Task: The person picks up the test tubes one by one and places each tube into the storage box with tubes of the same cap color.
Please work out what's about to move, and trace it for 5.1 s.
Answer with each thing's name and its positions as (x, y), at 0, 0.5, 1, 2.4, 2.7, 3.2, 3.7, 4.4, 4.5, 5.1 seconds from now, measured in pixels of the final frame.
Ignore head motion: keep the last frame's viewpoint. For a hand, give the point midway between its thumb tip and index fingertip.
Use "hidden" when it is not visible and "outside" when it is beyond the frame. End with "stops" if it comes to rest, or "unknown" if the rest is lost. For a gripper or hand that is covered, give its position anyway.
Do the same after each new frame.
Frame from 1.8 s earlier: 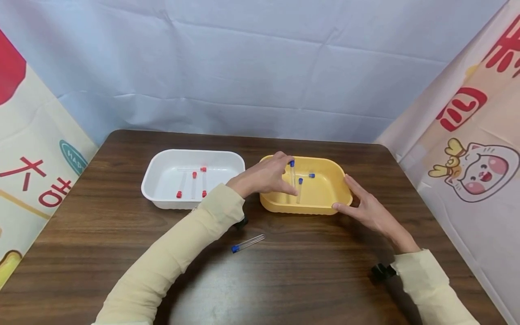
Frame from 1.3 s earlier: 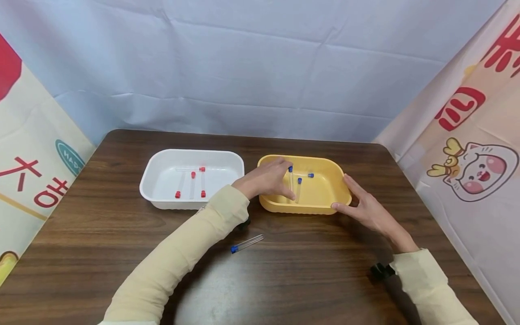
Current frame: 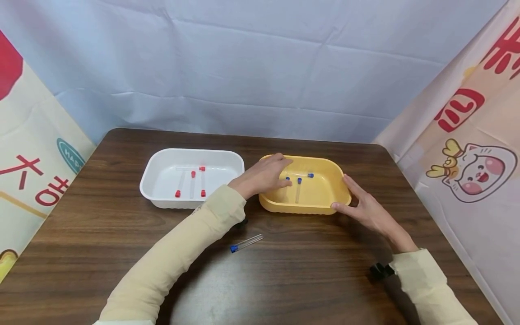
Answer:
left hand: (298, 172) (291, 173) (284, 189) (264, 233) (260, 239) (256, 243) (255, 244) (256, 249) stops

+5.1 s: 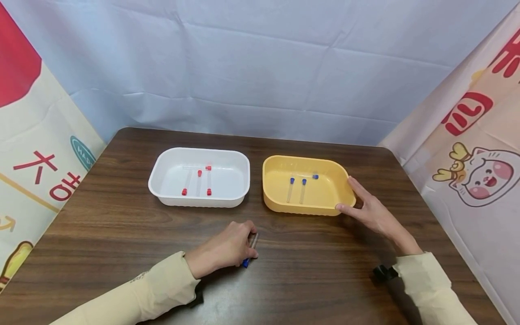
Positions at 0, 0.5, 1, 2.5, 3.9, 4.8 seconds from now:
clear test tube with blue cap: (251, 250) (251, 249) (251, 251) (257, 248) (282, 189) (285, 173)
left hand: (262, 246) (263, 243) (262, 249) (266, 251) (291, 191) (294, 175)

